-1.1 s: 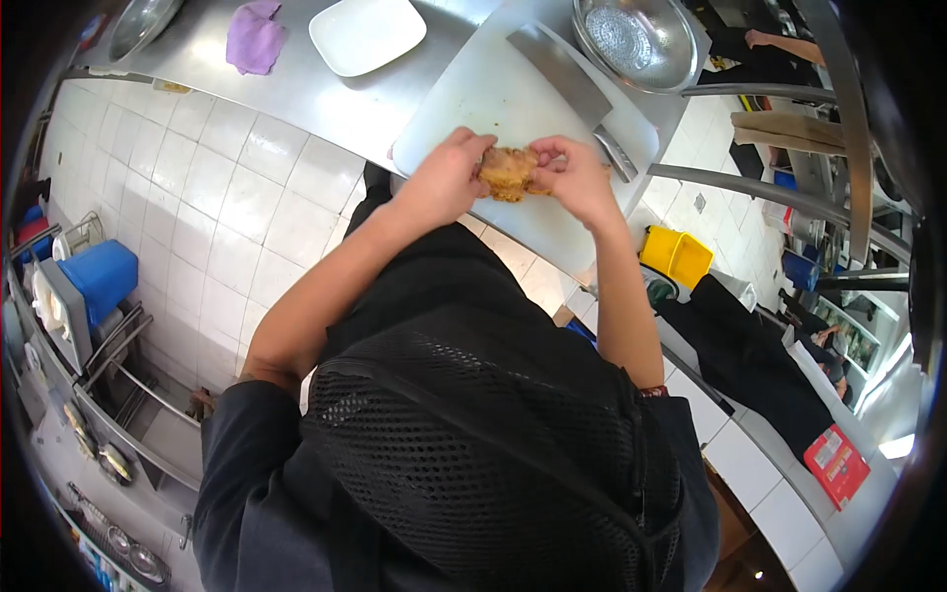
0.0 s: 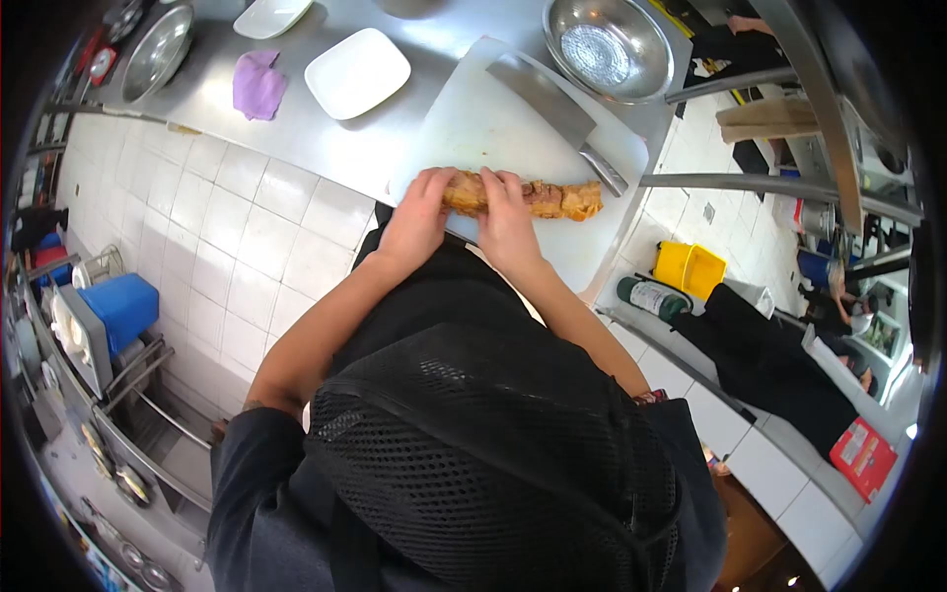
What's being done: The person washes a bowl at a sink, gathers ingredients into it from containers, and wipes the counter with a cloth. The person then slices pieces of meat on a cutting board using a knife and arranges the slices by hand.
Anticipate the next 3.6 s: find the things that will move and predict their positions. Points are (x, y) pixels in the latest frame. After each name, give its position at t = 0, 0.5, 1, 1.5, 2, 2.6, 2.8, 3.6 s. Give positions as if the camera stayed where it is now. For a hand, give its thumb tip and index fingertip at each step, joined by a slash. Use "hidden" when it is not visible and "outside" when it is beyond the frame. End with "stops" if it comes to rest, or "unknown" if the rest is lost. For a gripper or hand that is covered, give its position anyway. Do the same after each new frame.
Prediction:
sliced roast pork portion: (473, 192) (467, 187) (469, 191) (469, 191) (469, 191) (466, 197) (465, 199) (426, 159)
sliced roast pork portion with end piece: (562, 200) (550, 201) (586, 206) (572, 203) (546, 200) (520, 174) (474, 171) (431, 132)
left hand: (443, 206)/(453, 166) (467, 206)/(472, 150) (567, 208)/(575, 184) (557, 211)/(558, 184) (526, 223)/(534, 174) (482, 185)/(506, 144) (440, 185)/(448, 147) (408, 168)/(404, 118)
right hand: (488, 211)/(485, 167) (575, 205)/(575, 166) (603, 217)/(599, 185) (584, 212)/(587, 176) (557, 218)/(570, 180) (520, 190)/(546, 154) (480, 187)/(501, 163) (442, 161)/(463, 123)

